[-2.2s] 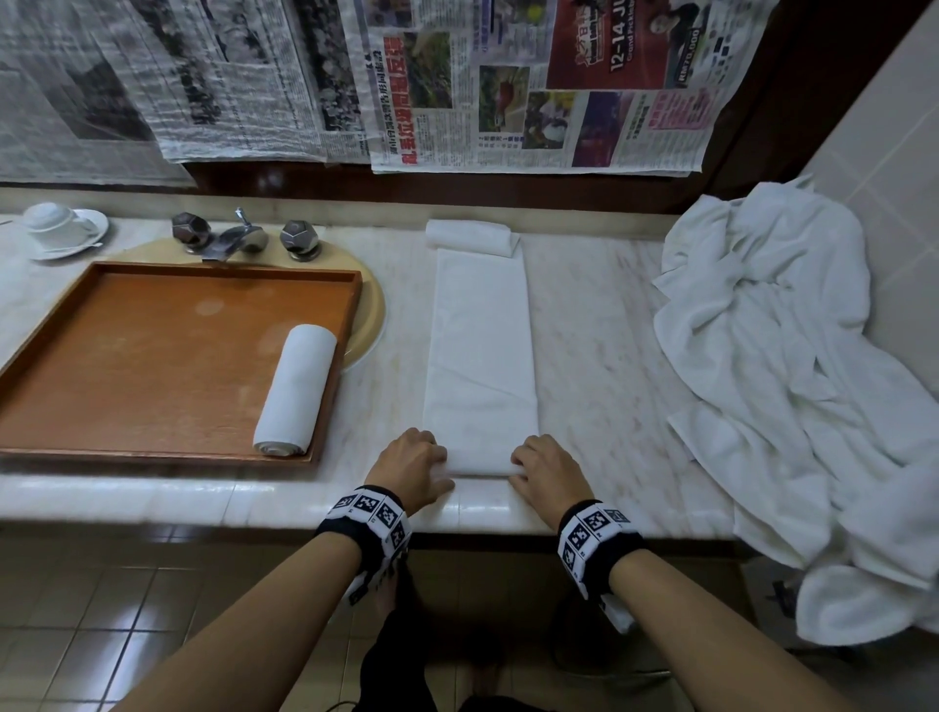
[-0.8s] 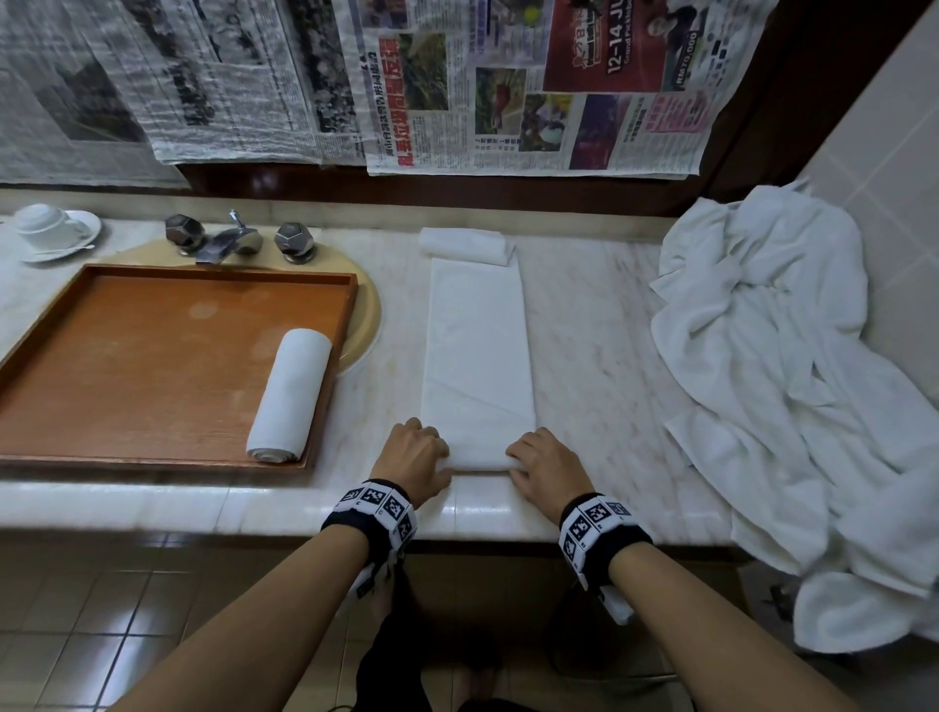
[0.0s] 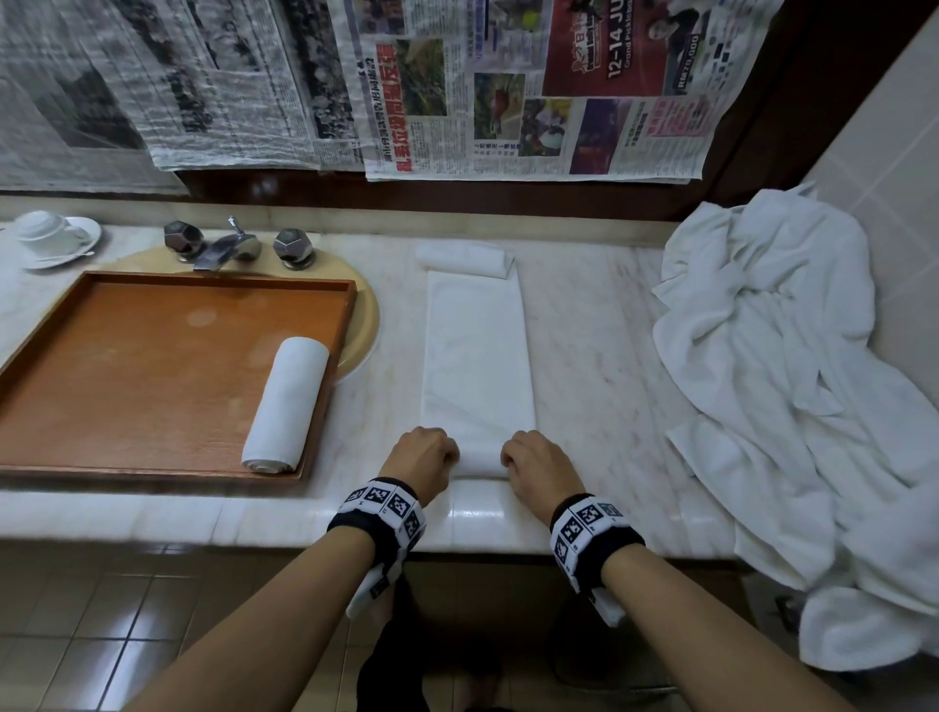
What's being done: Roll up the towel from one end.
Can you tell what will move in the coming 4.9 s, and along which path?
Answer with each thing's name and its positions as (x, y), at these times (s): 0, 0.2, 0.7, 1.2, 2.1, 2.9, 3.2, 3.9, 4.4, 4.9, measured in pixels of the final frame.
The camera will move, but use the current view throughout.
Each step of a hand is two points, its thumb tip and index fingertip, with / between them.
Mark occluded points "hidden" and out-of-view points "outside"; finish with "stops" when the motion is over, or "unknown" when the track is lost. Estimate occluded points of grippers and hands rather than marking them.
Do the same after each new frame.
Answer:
white hand towel: (475, 364) (475, 364) (474, 371) (473, 369) (473, 374) (472, 379) (473, 376) (476, 378) (479, 387) (476, 395)
left hand: (445, 455)/(455, 457) (457, 468)/(456, 448) (446, 462)/(454, 451) (445, 448)/(458, 445) (456, 469)/(463, 462) (459, 466)/(470, 448) (459, 442)/(468, 437) (458, 446)/(477, 424) (460, 453)/(480, 431) (459, 471)/(479, 431)
right hand: (514, 464)/(509, 466) (507, 497)/(505, 472) (510, 462)/(503, 453) (489, 473)/(491, 466) (493, 448)/(478, 446) (497, 456)/(483, 437) (500, 473)/(486, 434) (501, 461)/(487, 433) (499, 467)/(491, 437) (503, 444)/(486, 427)

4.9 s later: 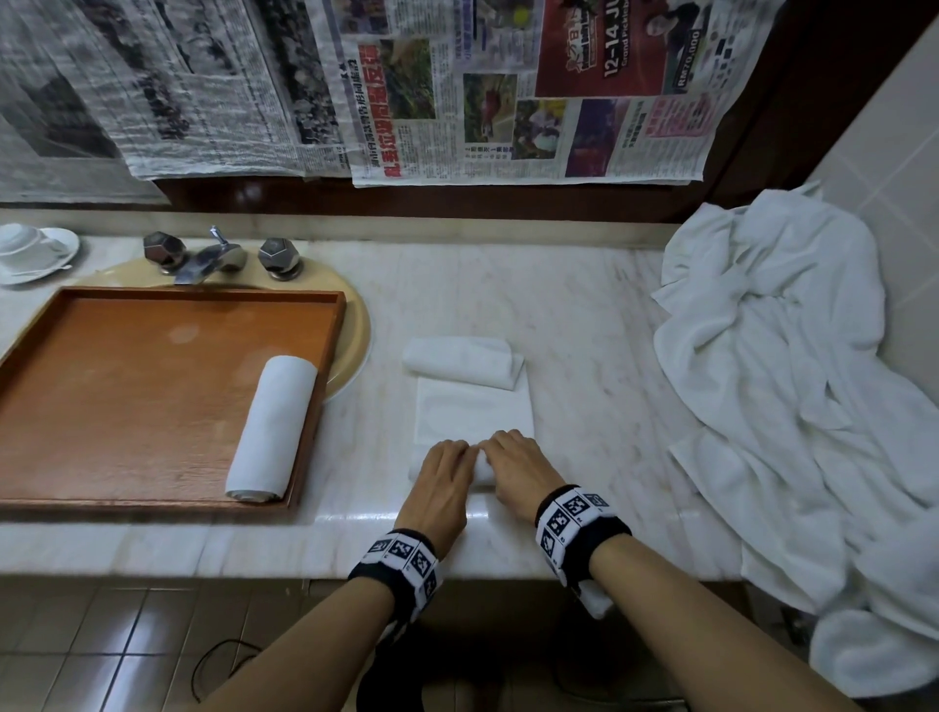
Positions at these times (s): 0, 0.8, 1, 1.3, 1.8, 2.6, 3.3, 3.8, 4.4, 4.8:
white hand towel: (471, 413) (467, 413) (467, 408) (465, 414) (468, 426) (471, 409) (468, 407) (466, 411) (466, 420) (473, 432)
left hand: (455, 492)/(474, 451) (450, 475)/(468, 449) (450, 469)/(470, 434) (454, 476)/(471, 438) (466, 495)/(472, 462) (453, 494)/(472, 454) (452, 488)/(474, 447) (462, 476)/(474, 438) (468, 468)/(467, 441) (460, 434)/(462, 433)
right hand: (500, 464)/(482, 446) (498, 484)/(490, 446) (512, 462)/(488, 428) (511, 420)/(505, 393) (511, 372)/(501, 352) (489, 445)/(482, 444) (501, 449)/(493, 427) (500, 438)/(486, 425) (495, 448)/(482, 436) (503, 474)/(491, 435)

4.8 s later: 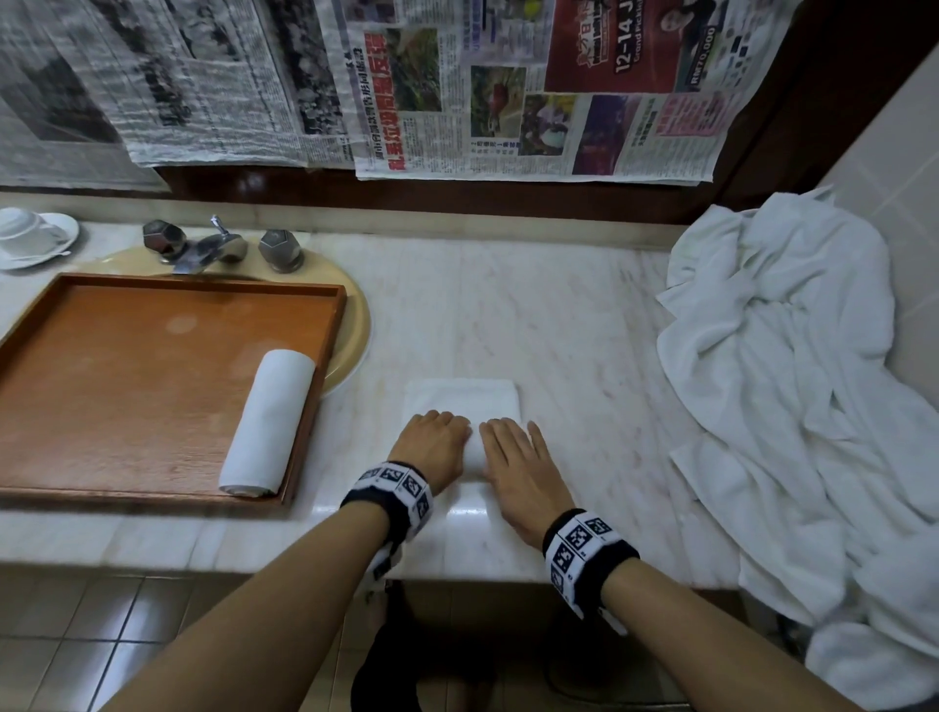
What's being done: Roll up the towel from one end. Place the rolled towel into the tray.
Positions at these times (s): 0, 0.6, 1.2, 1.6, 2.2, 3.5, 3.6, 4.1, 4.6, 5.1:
white hand towel: (471, 432) (473, 449) (480, 419) (457, 420) (181, 354) (182, 416) (176, 418) hidden hidden hidden
left hand: (458, 433)/(460, 432) (459, 495)/(462, 430) (472, 458)/(459, 395) (448, 448)/(442, 401) (250, 384)/(216, 386) (226, 380)/(207, 423) (222, 363)/(206, 387) (641, 327)/(626, 337) (909, 469)/outside outside
right hand: (500, 475)/(489, 435) (494, 435)/(485, 437) (479, 461)/(493, 395) (460, 460)/(472, 414) (263, 407)/(291, 384) (262, 402)/(290, 397) (277, 380)/(295, 385) (655, 360)/(647, 352) outside outside

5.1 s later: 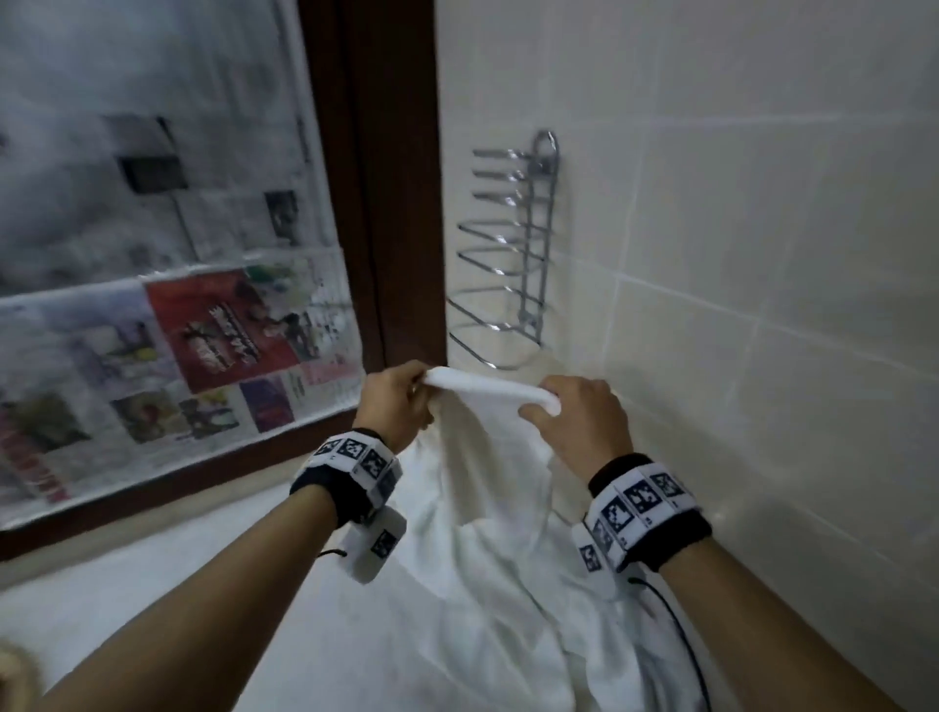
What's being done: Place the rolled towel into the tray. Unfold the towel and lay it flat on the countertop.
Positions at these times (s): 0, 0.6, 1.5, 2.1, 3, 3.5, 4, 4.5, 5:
white hand towel with label: (491, 499) (154, 366) outside outside (183, 605) outside (252, 708) (237, 710) (238, 709)
left hand: (424, 384)/(434, 386) (41, 180)/(44, 183) outside unknown
right hand: (524, 411)/(539, 416) (24, 81)/(43, 66) outside outside (270, 382)/(274, 390) (280, 639)/(295, 595) (300, 646)/(317, 599) outside/(318, 662) outside

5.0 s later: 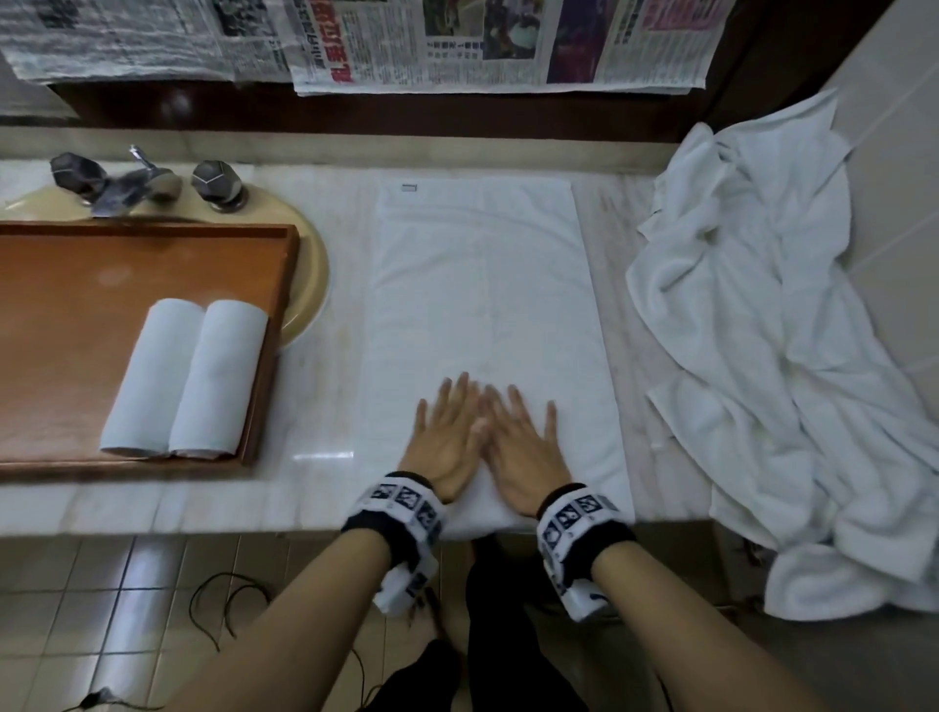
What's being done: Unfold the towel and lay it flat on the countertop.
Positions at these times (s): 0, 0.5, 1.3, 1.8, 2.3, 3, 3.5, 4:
white hand towel with label: (487, 352) (485, 355) (485, 358) (490, 318) (490, 298) (483, 294) (485, 306) (488, 352)
left hand: (479, 414)/(463, 380) (395, 421)/(370, 385) (427, 292)/(398, 277) (483, 233)/(468, 221) (443, 196)/(420, 192) (444, 192)/(445, 182) (419, 201)/(407, 179) (424, 276)/(405, 253)
right hand: (489, 436)/(491, 392) (578, 428)/(614, 399) (538, 310)/(570, 288) (493, 251)/(502, 224) (515, 226)/(534, 201) (504, 212)/(506, 188) (531, 207)/(547, 183) (542, 298)/(563, 266)

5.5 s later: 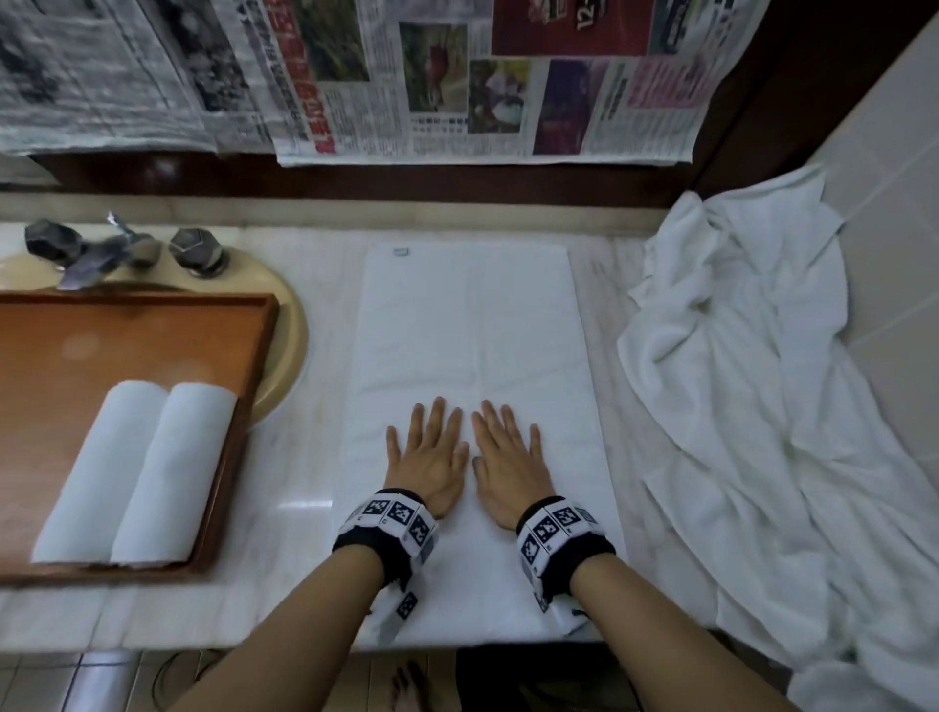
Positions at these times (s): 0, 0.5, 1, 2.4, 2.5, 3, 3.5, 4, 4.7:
white hand towel with label: (472, 433) (475, 393) (477, 380) (446, 389) (436, 386) (416, 385) (420, 389) (422, 380) (414, 390)
left hand: (464, 437)/(456, 404) (467, 325)/(460, 306) (419, 310)/(409, 281) (483, 323)/(467, 332) (465, 308)/(448, 318) (373, 335)/(368, 357) (363, 328)/(363, 341) (353, 330)/(355, 343) (366, 334)/(359, 353)
right hand: (479, 448)/(478, 405) (475, 334)/(469, 305) (530, 284)/(544, 259) (472, 207)/(460, 216) (464, 205)/(450, 212) (397, 228)/(398, 234) (412, 243)/(400, 242) (399, 238)/(403, 230) (386, 296)/(373, 266)

